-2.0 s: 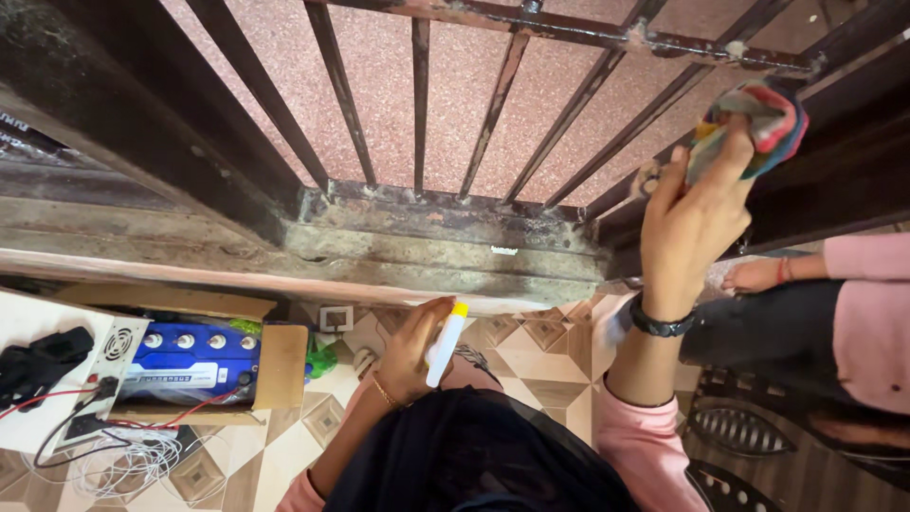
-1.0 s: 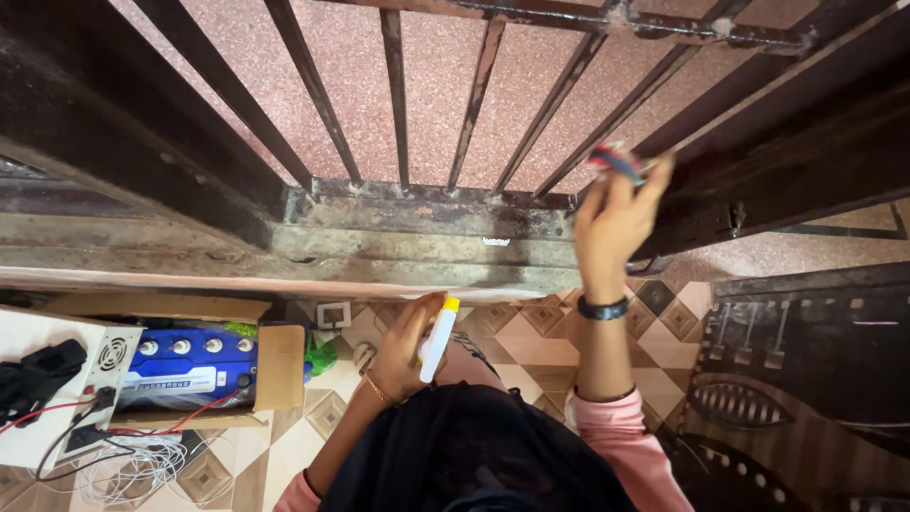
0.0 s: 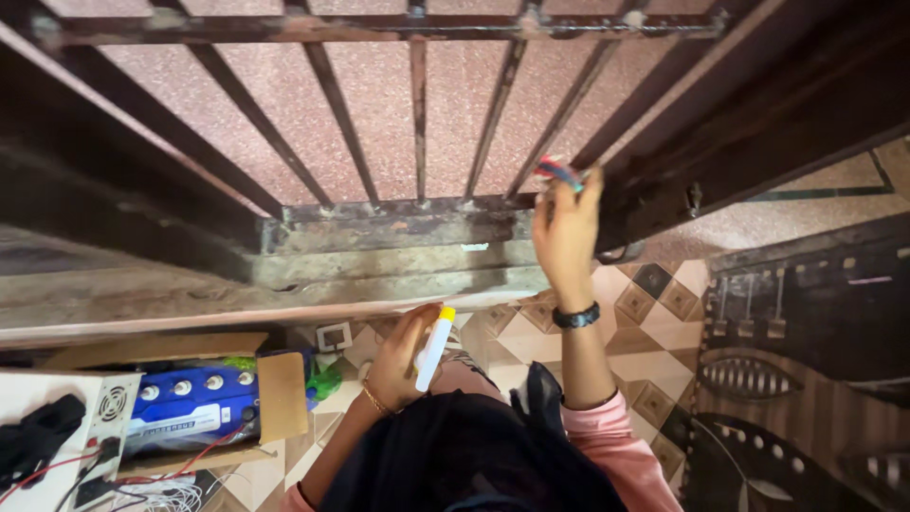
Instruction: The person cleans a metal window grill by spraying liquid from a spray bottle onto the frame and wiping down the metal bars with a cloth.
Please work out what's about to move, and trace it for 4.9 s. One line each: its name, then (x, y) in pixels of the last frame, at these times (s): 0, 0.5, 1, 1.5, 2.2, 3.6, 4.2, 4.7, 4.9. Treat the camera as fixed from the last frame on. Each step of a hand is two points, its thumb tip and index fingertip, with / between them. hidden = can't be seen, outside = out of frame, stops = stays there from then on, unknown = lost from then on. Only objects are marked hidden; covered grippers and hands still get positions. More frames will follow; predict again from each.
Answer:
multicolored cleaning cloth: (557, 175) (634, 109) (561, 192) (590, 74) (532, 177) (546, 98) (494, 157) (543, 116) (539, 107)
white spray bottle with yellow nozzle: (432, 353) (458, 345) (453, 343) (449, 349) (438, 354) (436, 365) (422, 364) (428, 366) (428, 369)
left hand: (437, 362)/(436, 310) (457, 354)/(462, 304) (457, 358)/(452, 302) (449, 358)/(447, 308) (442, 362)/(437, 311) (438, 374)/(433, 323) (425, 369)/(419, 322) (443, 382)/(427, 326) (436, 382)/(432, 330)
right hand: (546, 199)/(557, 171) (599, 151)/(604, 118) (549, 210)/(565, 185) (559, 89)/(579, 45) (523, 181)/(527, 161) (530, 106)/(554, 91) (483, 160)/(491, 142) (523, 117)/(568, 78) (518, 84)/(535, 62)

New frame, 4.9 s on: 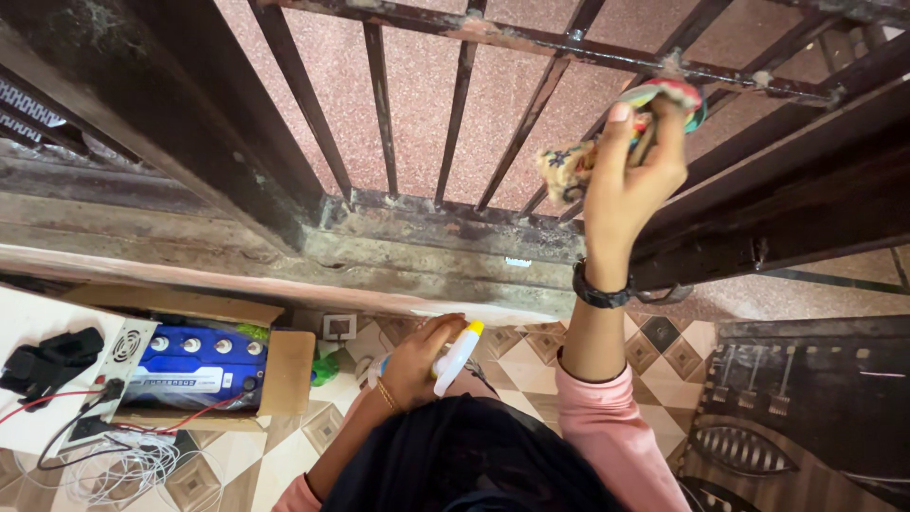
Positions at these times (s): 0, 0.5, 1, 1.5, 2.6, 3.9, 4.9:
multicolored cleaning cloth: (637, 128) (558, 199) (583, 195) (632, 112) (602, 125) (539, 98) (520, 116)
left hand: (459, 373)/(464, 322) (460, 373)/(469, 323) (472, 387)/(476, 329) (463, 378)/(465, 326) (462, 375)/(471, 330) (446, 367)/(450, 321) (449, 375)/(456, 329)
right hand: (624, 102)/(642, 87) (556, 185)/(566, 173) (571, 202)/(568, 200) (606, 102)/(671, 93) (611, 106)/(607, 102) (522, 108)/(537, 92) (527, 124)/(541, 139)

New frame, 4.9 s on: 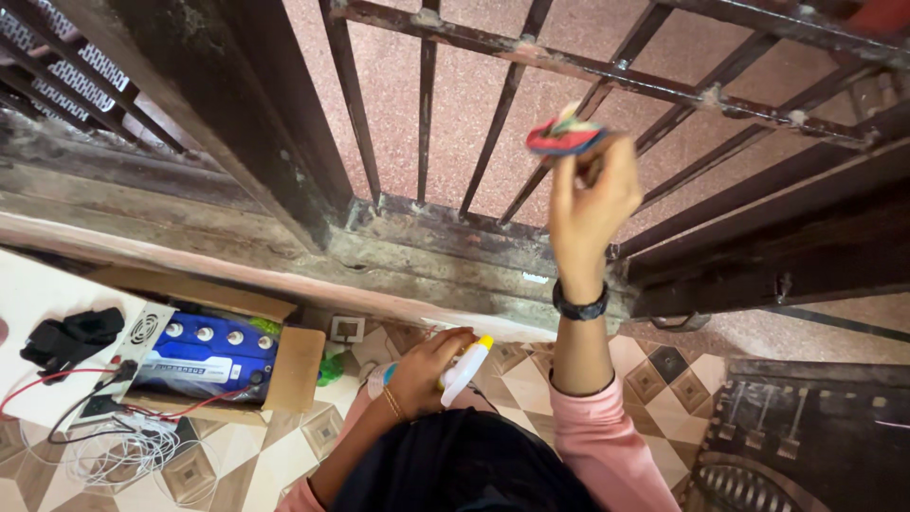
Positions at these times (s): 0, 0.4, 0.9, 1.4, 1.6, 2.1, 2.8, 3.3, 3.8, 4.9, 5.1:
multicolored cleaning cloth: (566, 137) (507, 210) (572, 124) (515, 198) (504, 224) (499, 87) (469, 183) (495, 119) (480, 184) (510, 143) (510, 101)
white spray bottle with yellow nozzle: (464, 373) (462, 373) (443, 362) (445, 353) (457, 361) stops
left hand: (462, 384)/(473, 338) (461, 383)/(473, 338) (442, 371)/(450, 324) (452, 364)/(452, 311) (455, 375)/(465, 321) stops
right hand: (572, 145)/(585, 160) (512, 218)/(522, 219) (576, 143)/(593, 133) (518, 202)/(534, 218) (504, 227)/(518, 233) (499, 98)/(519, 111) (481, 186)/(487, 179) (493, 132)/(507, 124) (485, 187)/(496, 179) (492, 159)/(504, 134) (489, 116)/(497, 88)

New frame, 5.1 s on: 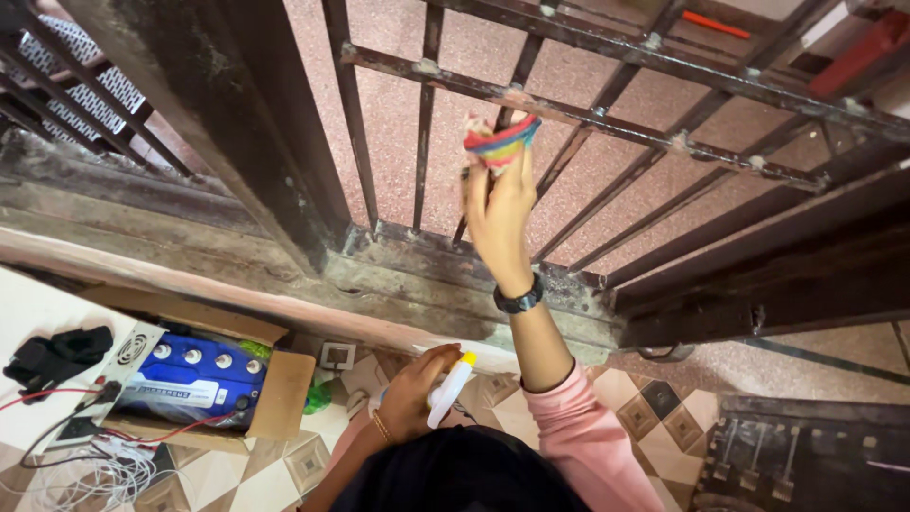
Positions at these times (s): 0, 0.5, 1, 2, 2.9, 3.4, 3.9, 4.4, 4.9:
multicolored cleaning cloth: (498, 142) (476, 202) (506, 141) (467, 139) (421, 195) (431, 128) (416, 212) (356, 108) (351, 125)
white spray bottle with yellow nozzle: (449, 391) (450, 392) (449, 395) (460, 394) (437, 392) (435, 389) (440, 393) (427, 392) (421, 391)
left hand: (447, 402)/(457, 352) (451, 403)/(457, 356) (455, 410)/(456, 358) (457, 400)/(465, 355) (438, 404)/(446, 355) (434, 401)/(445, 352) (440, 405)/(449, 359) (426, 404)/(436, 353) (422, 411)/(431, 362)
right hand: (478, 155)/(486, 130) (461, 216)/(466, 206) (488, 160)/(499, 137) (448, 165)/(476, 134) (417, 199)/(423, 192) (421, 143)/(440, 107) (414, 227)/(417, 211) (346, 133)/(362, 91) (348, 148)/(357, 115)

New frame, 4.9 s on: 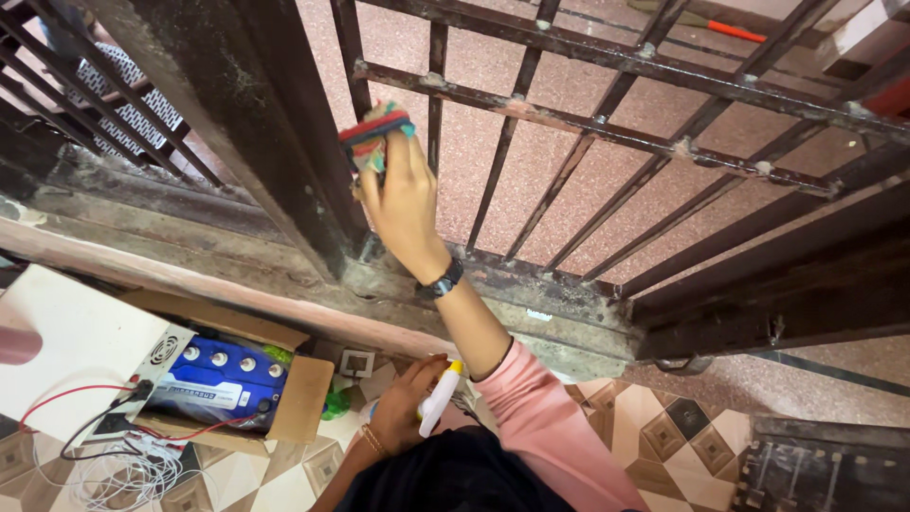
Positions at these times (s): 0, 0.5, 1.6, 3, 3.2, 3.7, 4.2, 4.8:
multicolored cleaning cloth: (375, 137) (391, 203) (395, 205) (401, 184) (401, 216) (418, 245) (445, 244) (421, 243)
white spray bottle with yellow nozzle: (438, 400) (442, 401) (417, 352) (399, 341) (400, 357) (431, 398) (420, 394) (399, 393)
left hand: (439, 420)/(449, 371) (442, 418)/(450, 362) (430, 358)/(422, 313) (421, 347)/(404, 301) (418, 368)/(405, 318) (437, 398)/(427, 349) (426, 399)/(416, 348) (412, 401)/(393, 351)
right hand: (372, 158)/(381, 126) (388, 220)/(398, 202) (392, 220)/(395, 208) (398, 211)/(400, 185) (410, 243)/(400, 219) (428, 264)/(422, 243) (454, 261)/(450, 243) (434, 260)/(418, 244)

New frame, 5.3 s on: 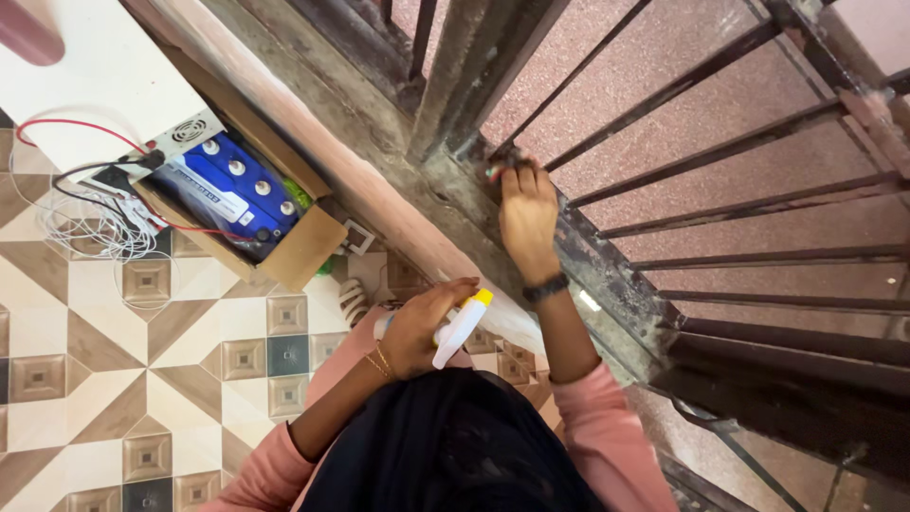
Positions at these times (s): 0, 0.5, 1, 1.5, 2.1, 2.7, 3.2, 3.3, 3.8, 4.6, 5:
multicolored cleaning cloth: (506, 168) (534, 185) (542, 192) (574, 216) (612, 270) (637, 303) (649, 303) (659, 303) (662, 301) (639, 316) (626, 324)
white spray bottle with yellow nozzle: (458, 330) (472, 332) (482, 345) (478, 338) (506, 362) (505, 362) (508, 365) (509, 362) (510, 362) (596, 337) (662, 340)
left hand: (466, 346)/(474, 289) (475, 339)/(490, 294) (489, 350)/(503, 306) (475, 346)/(498, 295) (506, 370)/(535, 326) (505, 372)/(532, 326) (504, 372)/(536, 329) (507, 364)/(537, 327) (510, 365)/(538, 326) (602, 380)/(626, 310) (689, 465)/(752, 363)
right hand: (513, 192)/(505, 169) (535, 206)/(530, 189) (541, 211)/(535, 199) (564, 237)/(568, 218) (610, 302)/(617, 285) (641, 326)/(644, 311) (649, 322)/(653, 308) (656, 318)/(658, 303) (657, 326)/(665, 313) (551, 380)/(588, 328) (604, 357)/(616, 327)

